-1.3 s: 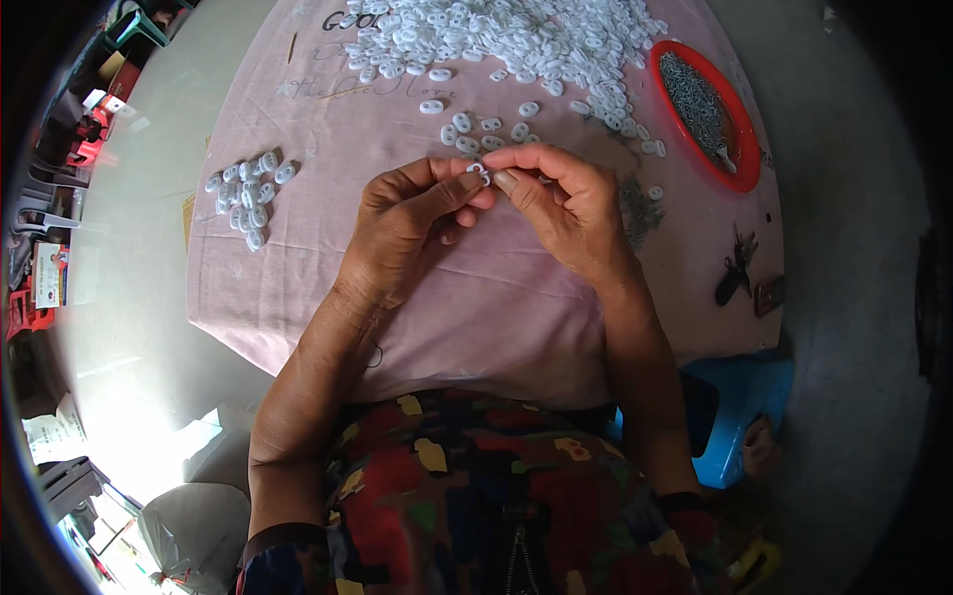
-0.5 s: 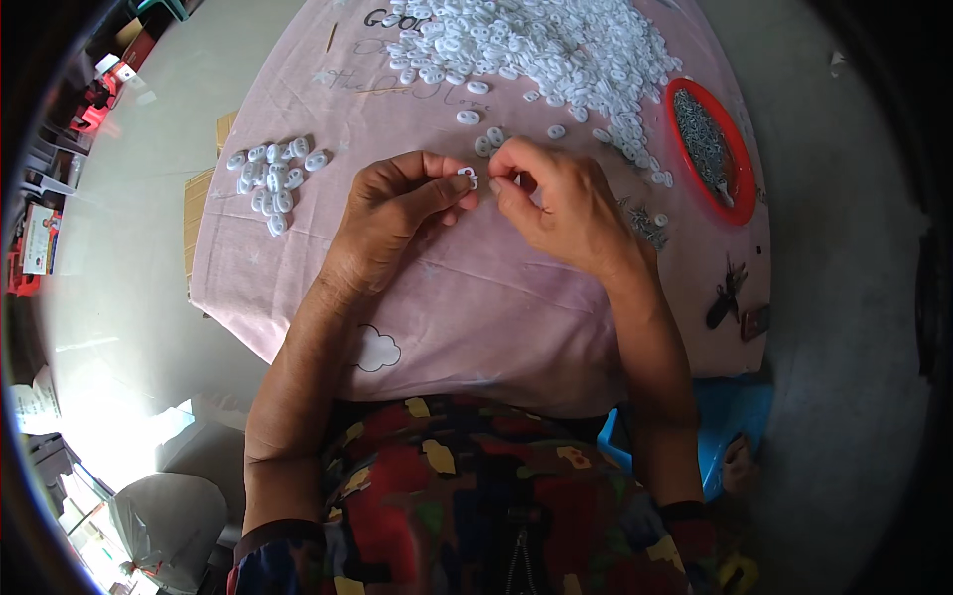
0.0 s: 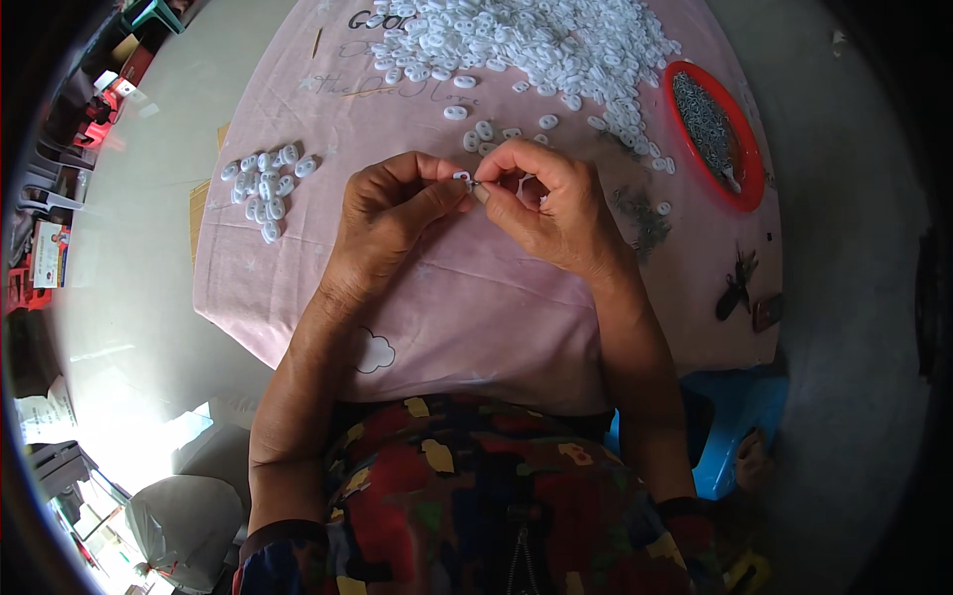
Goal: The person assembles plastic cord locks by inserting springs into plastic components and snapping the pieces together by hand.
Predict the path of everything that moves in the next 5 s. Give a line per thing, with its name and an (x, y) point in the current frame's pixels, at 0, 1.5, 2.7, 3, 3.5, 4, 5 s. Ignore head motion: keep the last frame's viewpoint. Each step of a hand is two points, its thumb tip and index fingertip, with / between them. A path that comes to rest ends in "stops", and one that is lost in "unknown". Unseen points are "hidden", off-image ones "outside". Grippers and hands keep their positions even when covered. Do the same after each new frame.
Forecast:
white plastic cord lock plunger: (462, 180) (461, 176) (464, 177) (456, 174) (445, 169) (463, 175) (476, 182)
small metal spring: (475, 184) (472, 179) hidden hidden (454, 158) (474, 167) (485, 175)
white oval cord lock housing: hidden hidden hidden hidden (492, 158) (511, 152) (498, 166)
left hand: (453, 187)/(461, 177) (455, 182)/(463, 176) (460, 182)/(469, 182) (468, 187)/(474, 191) (433, 160)/(441, 166) (451, 171)/(460, 172) (465, 178)/(471, 180)
right hand: (488, 189)/(488, 179) (487, 180)/(484, 170) (487, 179)/(485, 176) (490, 185)/(494, 185) (504, 169)/(494, 143) (524, 161)/(509, 137) (510, 167)/(494, 151)

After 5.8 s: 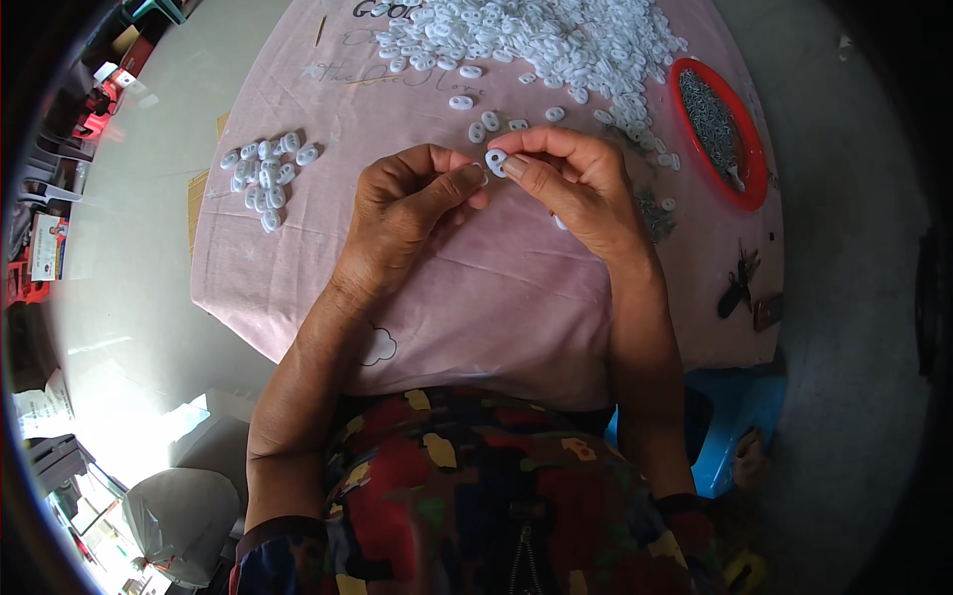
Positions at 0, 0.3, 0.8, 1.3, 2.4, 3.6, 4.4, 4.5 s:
white oval cord lock housing: (497, 161) (493, 161) (484, 156) (488, 154) (486, 170) (475, 202) (470, 213) (460, 210)
left hand: (471, 170)/(477, 174) (473, 167)/(480, 170) (460, 161)/(475, 163) (457, 158)/(474, 169) (451, 168)/(468, 174) (464, 186)/(459, 201) (459, 199)/(456, 210) (459, 206)/(456, 211)
right hand: (510, 164)/(496, 149) (509, 165)/(497, 146) (498, 170)/(490, 143) (480, 179)/(489, 134) (485, 185)/(477, 148) (463, 217)/(491, 197) (462, 224)/(486, 207) (462, 223)/(486, 208)

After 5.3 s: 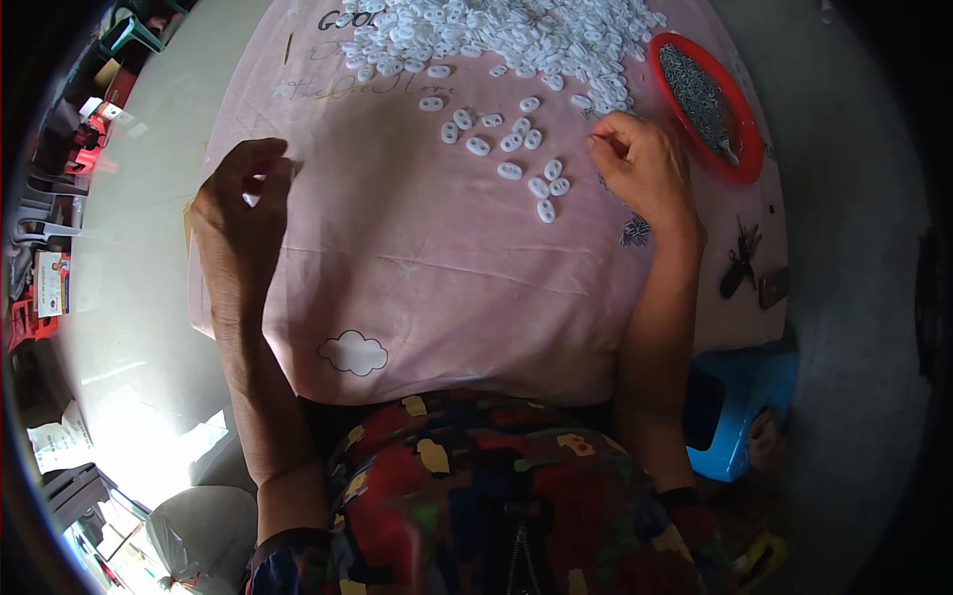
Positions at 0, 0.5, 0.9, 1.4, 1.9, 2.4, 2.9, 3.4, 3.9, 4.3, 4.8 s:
white oval cord lock housing: (340, 200) (280, 195) stops
white plastic cord lock plunger: (491, 120) (508, 124) (521, 127) (488, 160) (480, 166) (478, 166) (477, 167) (475, 173) (471, 164) (468, 165) (462, 160)
small metal spring: hidden hidden hidden (511, 141) (487, 160) (483, 163) (483, 164) (480, 161) (477, 159) stops
left hand: (279, 161)/(278, 146) (486, 132)/(494, 121) (513, 142)/(514, 131) (475, 157)/(481, 153) (466, 163)/(473, 159) (462, 161)/(469, 158) (463, 162)/(471, 161) (463, 164)/(471, 162) (454, 161)/(465, 156) (454, 161)/(462, 155) (449, 158)/(460, 150)
right hand: (599, 143)/(608, 141) (601, 143)/(603, 137) (576, 133)/(574, 126) (531, 150)/(525, 139) (505, 167)/(497, 153) (503, 169)/(495, 156) (503, 168)/(492, 155) (491, 173)/(480, 157) (496, 165)/(490, 155) (485, 163)/(482, 158) (496, 154)/(487, 141)

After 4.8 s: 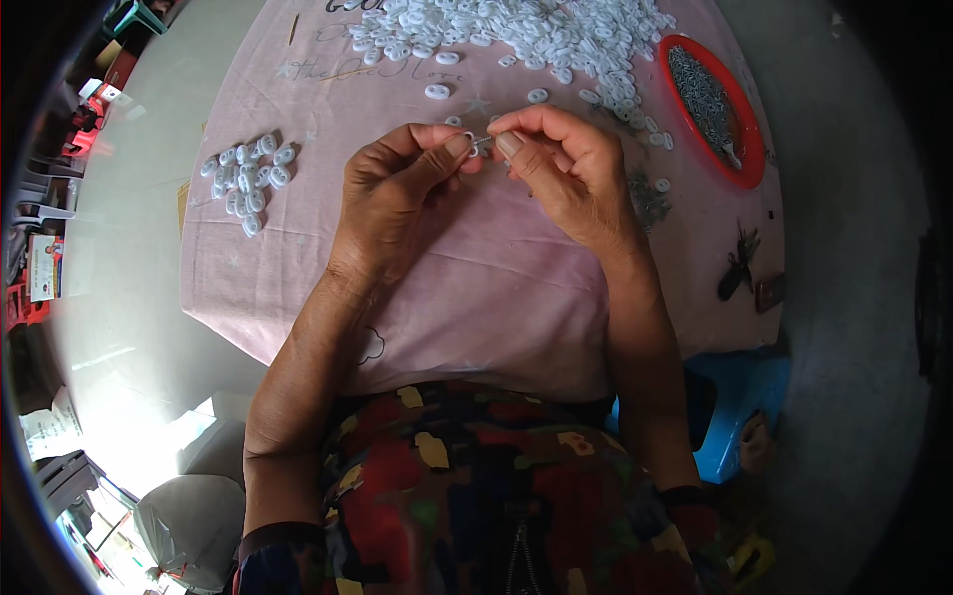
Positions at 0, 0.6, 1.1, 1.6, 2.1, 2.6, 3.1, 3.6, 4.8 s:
white plastic cord lock plunger: (471, 146) (475, 152) (415, 125) (454, 144) (460, 146) (461, 147) (466, 150) stops
small metal spring: (482, 140) (478, 143) (424, 112) (465, 138) (470, 142) (468, 144) hidden hidden hidden
white oval cord lock housing: hidden hidden (482, 145) (497, 131) (488, 135) (483, 139) (478, 142) (477, 141) (479, 132)
left hand: (457, 143)/(468, 136) (462, 146)/(470, 141) (400, 121)/(411, 118) (439, 140)/(448, 137) (444, 141)/(454, 140) (447, 146)/(456, 141) (452, 145)/(459, 145) (452, 146)/(459, 145) (445, 145)/(457, 137)
right hand: (506, 142)/(496, 128) (491, 150)/(489, 147) (495, 148)/(490, 125) (511, 129)/(492, 103) (501, 134)/(491, 116) (499, 139)/(486, 120) (492, 144)/(483, 124) (492, 144)/(480, 119) (499, 142)/(483, 110)

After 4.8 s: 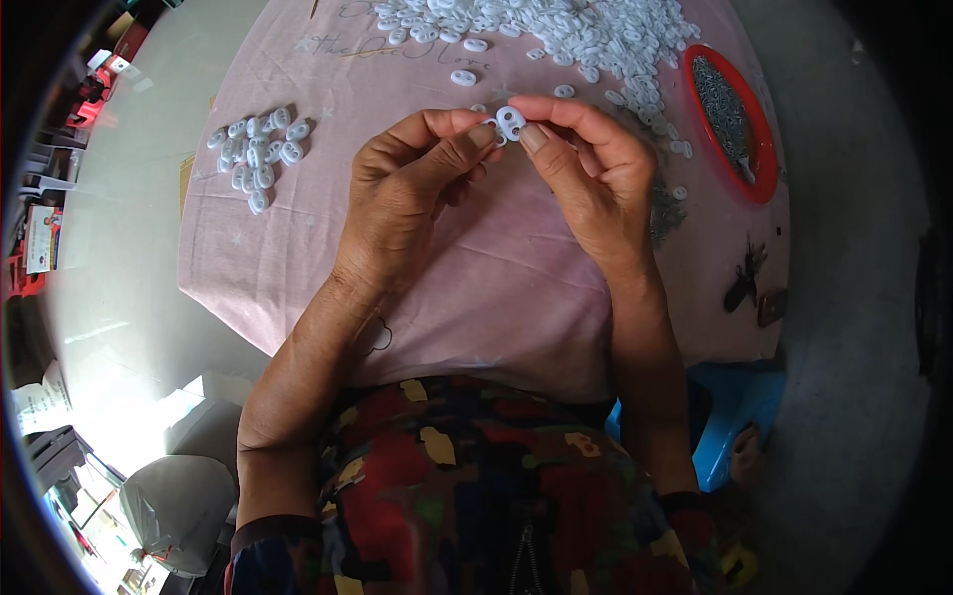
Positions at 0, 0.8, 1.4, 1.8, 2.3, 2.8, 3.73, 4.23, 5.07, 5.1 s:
white plastic cord lock plunger: (496, 134) (505, 153) (478, 180) (478, 180) (476, 170) (489, 164) (490, 176) (489, 181) (486, 166) (487, 166)
white oval cord lock housing: (511, 122) (501, 143) (446, 129) (470, 97) (497, 64) stops
left hand: (474, 133)/(485, 126) (488, 145)/(494, 134) (412, 130)/(437, 115) (479, 140)/(485, 133) (462, 187)/(462, 168) (473, 173)/(483, 155) (477, 176)/(484, 156) (477, 180)/(484, 166) (473, 166)/(479, 152) (473, 166)/(479, 153)
right hand: (530, 135)/(516, 101) (525, 148)/(513, 128) (510, 166)/(506, 154) (550, 123)/(548, 112) (531, 156)/(521, 145) (532, 161)/(523, 145) (516, 174)/(514, 155) (508, 180)/(509, 165) (510, 166)/(508, 151) (510, 167)/(507, 153)

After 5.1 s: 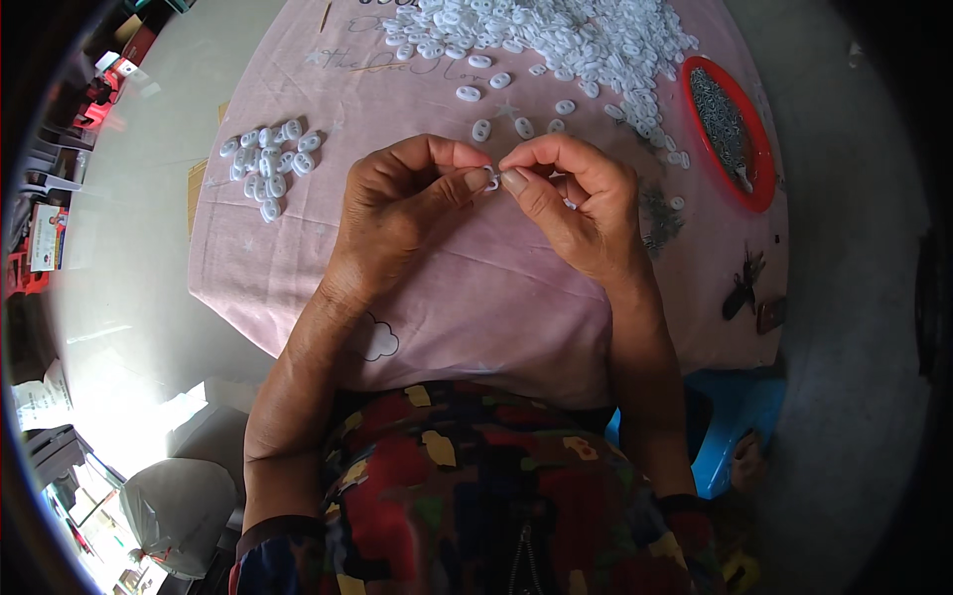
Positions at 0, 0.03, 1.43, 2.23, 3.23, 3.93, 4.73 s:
white plastic cord lock plunger: (490, 178) (490, 179) (488, 179) hidden (477, 163) stops
small metal spring: (497, 173) (497, 173) (490, 167) (468, 145) hidden hidden hidden
white oval cord lock housing: (468, 94) (468, 94) (468, 94) (466, 95) (506, 117) (486, 137) (480, 146)
left hand: (477, 178)/(483, 165) (477, 178)/(483, 166) (477, 171)/(481, 165) (452, 157)/(461, 150) (456, 154)/(468, 148) (468, 160)/(473, 158) (473, 166)/(465, 150)
right hand: (513, 179)/(510, 165) (512, 180)/(510, 166) (504, 168)/(502, 168) (481, 94)/(472, 76) (521, 122)/(513, 109) (501, 143)/(497, 134) (495, 151)/(495, 144)

